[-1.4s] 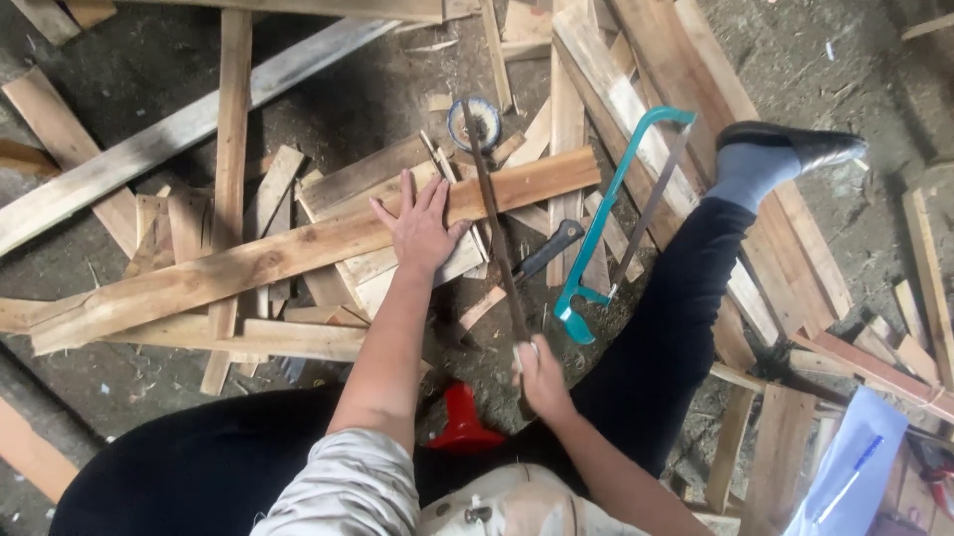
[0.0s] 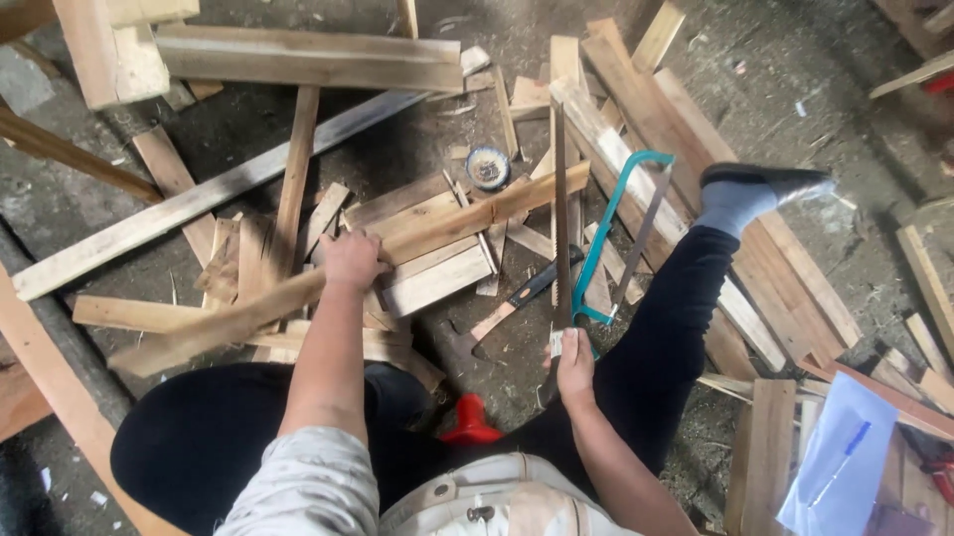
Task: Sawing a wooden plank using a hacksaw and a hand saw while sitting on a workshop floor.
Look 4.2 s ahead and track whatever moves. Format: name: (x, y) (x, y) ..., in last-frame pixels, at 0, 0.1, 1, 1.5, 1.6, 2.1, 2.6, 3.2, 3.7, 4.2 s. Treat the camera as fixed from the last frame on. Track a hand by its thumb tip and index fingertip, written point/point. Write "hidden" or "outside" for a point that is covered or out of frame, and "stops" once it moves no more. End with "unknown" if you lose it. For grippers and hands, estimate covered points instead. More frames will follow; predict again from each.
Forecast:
hand saw with toothed steel blade: (562, 238) (566, 238) (572, 253) (550, 258) (549, 257) (532, 249) (513, 253) (503, 226) (510, 259) (502, 228)
left hand: (386, 260)/(372, 246) (382, 244)/(379, 242) (340, 250)/(345, 255) (388, 273)/(378, 245) (426, 271)/(416, 239) (474, 254)/(479, 231) (472, 238)/(477, 220) (470, 235)/(474, 232) (469, 232)/(471, 225) (469, 231)/(471, 221)
right hand: (574, 327)/(559, 343) (575, 329)/(560, 345) (552, 346)/(559, 350) (544, 336)/(551, 340) (544, 333)/(551, 337) (546, 332)/(541, 340) (537, 337)/(534, 343) (517, 305)/(520, 312) (530, 351)/(532, 359) (519, 296)/(517, 306)

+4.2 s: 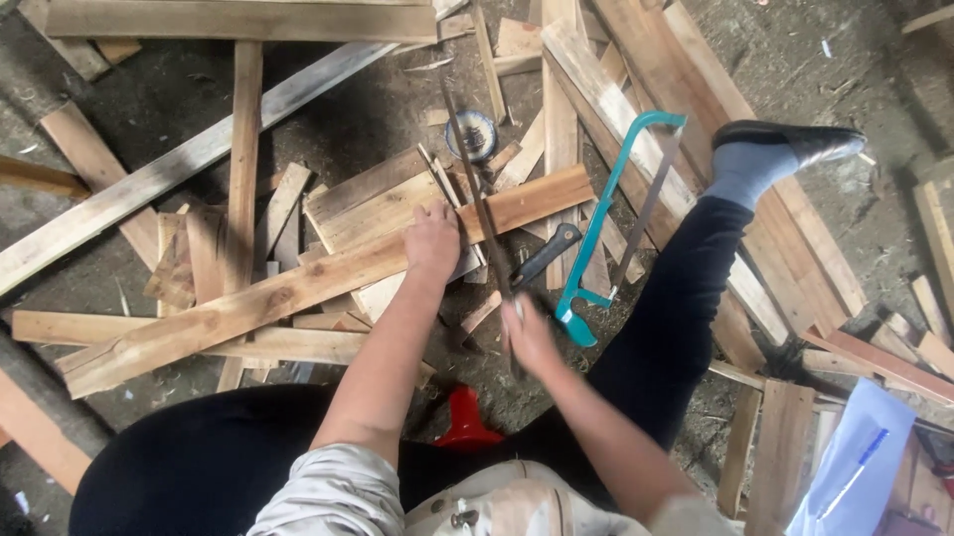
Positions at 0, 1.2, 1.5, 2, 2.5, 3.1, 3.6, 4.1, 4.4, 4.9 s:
hand saw with toothed steel blade: (483, 220) (469, 180) (497, 258) (486, 226) (474, 183) (478, 205) (502, 254) (502, 258) (474, 196) (494, 245)
right hand: (504, 300)/(503, 307) (490, 260)/(491, 271) (522, 349)/(520, 354) (507, 312)/(511, 309) (499, 261)/(497, 275) (504, 287)/(507, 295) (534, 326)/(535, 332) (534, 349)/(540, 346) (501, 271)/(506, 279) (516, 326)/(520, 326)

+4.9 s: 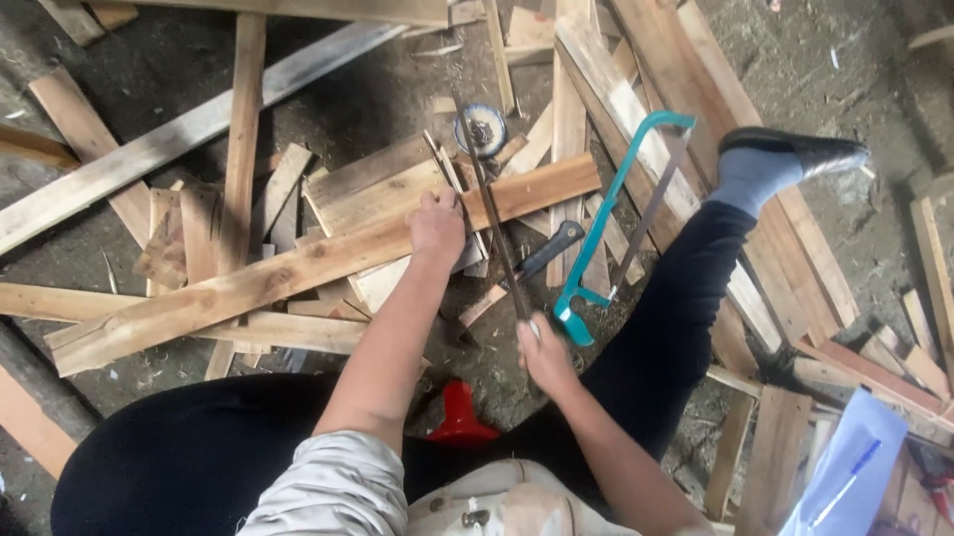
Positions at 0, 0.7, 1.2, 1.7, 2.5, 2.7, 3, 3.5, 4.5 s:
hand saw with toothed steel blade: (498, 238) (493, 214) (505, 246) (493, 200) (505, 246) (490, 199) (486, 188) (475, 163) (526, 277)
right hand: (518, 321)/(522, 320) (518, 302)/(519, 306) (530, 343)/(530, 339) (518, 287)/(515, 295) (534, 346)/(532, 343) (514, 294)/(515, 296) (510, 273)/(511, 277) (501, 254)/(503, 261) (553, 362)/(548, 354)

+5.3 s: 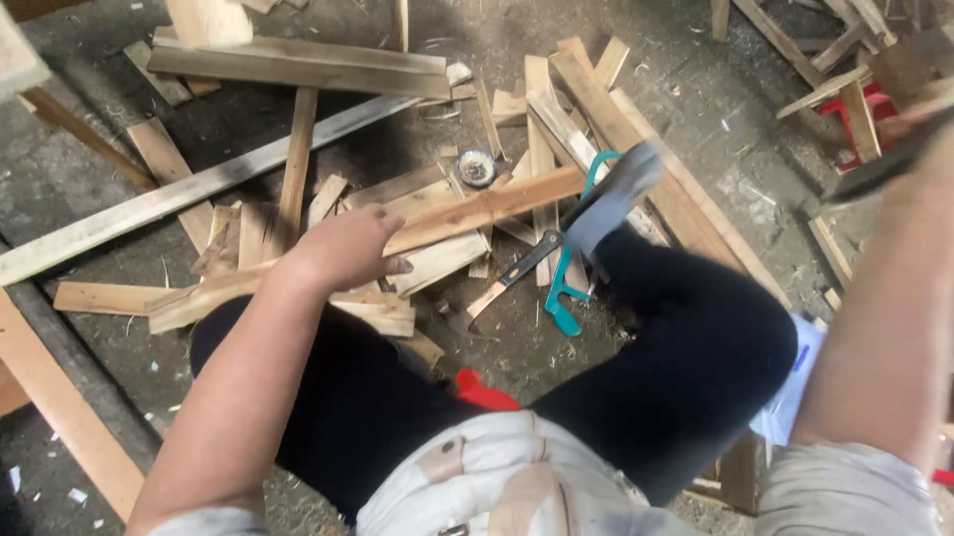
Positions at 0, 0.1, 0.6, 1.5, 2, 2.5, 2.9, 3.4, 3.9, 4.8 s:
long brown wooden plank: (367, 250) (388, 230) stops
hand saw with toothed steel blade: (894, 141) (886, 71) (601, 133) (569, 73) stops
small blue-rimmed bowl of nails: (475, 168) (475, 168) (475, 168) (475, 168) (475, 168) (475, 168) (475, 168) (475, 154) (409, 121) (395, 117)
left hand: (401, 269)/(395, 225) (399, 269)/(393, 223) (391, 243)/(386, 182) (370, 297)/(365, 291) (406, 259)/(410, 248) (414, 241)/(414, 231) (417, 229)/(416, 221) (416, 226)/(420, 216) (421, 228)/(420, 220) (422, 236)/(424, 226)
right hand: (924, 83)/(868, 102) (833, 98)/(866, 102) (609, 187)/(608, 177) (500, 129)/(509, 138) (476, 101)/(479, 107) (476, 116)/(478, 115) (471, 109)/(473, 108) (472, 138)/(471, 136) (425, 112)/(427, 114) (433, 125)/(434, 124)

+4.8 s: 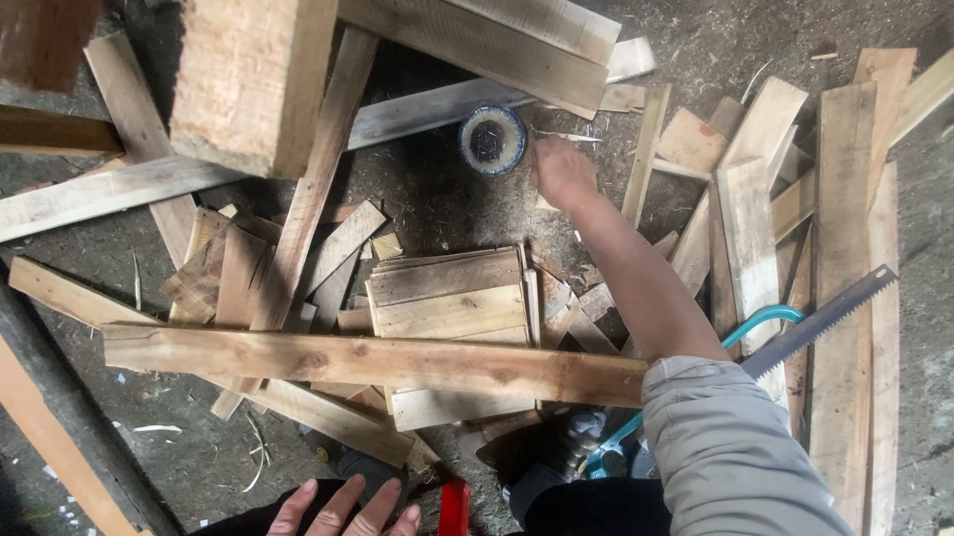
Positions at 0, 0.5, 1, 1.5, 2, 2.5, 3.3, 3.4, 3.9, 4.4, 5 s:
left hand: (398, 527)/(408, 510) (395, 532)/(412, 501) (402, 533)/(413, 502) (402, 520)/(419, 481) (432, 64)/(422, 55) (437, 67)/(427, 70) (458, 105)/(452, 97) (455, 123)/(449, 116) (448, 256)/(424, 253) stops
right hand: (539, 167)/(543, 164) (531, 167)/(537, 154) (542, 181)/(536, 160) (536, 180)/(538, 161) (706, 344)/(702, 335) (704, 359)/(694, 356) (703, 358)/(688, 355) (696, 361)/(682, 356) (559, 227)/(561, 230) (509, 215)/(509, 216) (546, 202)/(543, 186)

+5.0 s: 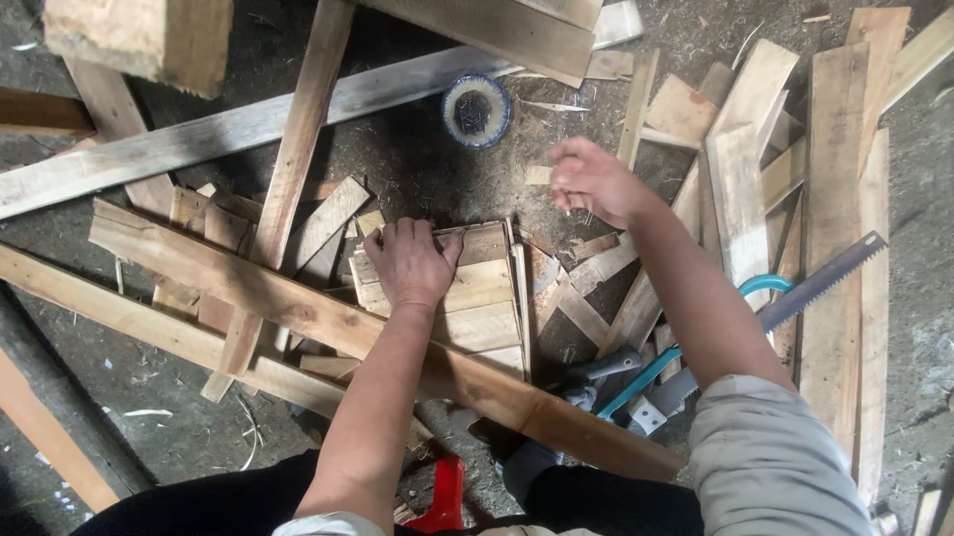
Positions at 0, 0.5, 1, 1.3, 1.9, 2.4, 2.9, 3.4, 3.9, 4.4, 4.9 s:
right hand: (553, 176)/(550, 160) (538, 201)/(541, 197) (550, 205)/(548, 187) (532, 209)/(530, 201) (582, 186)/(583, 181) (568, 212)/(568, 205) (570, 211)/(575, 215) (582, 202)/(584, 233) (583, 126)/(568, 113) (592, 238)/(600, 236) (595, 237)/(596, 243)

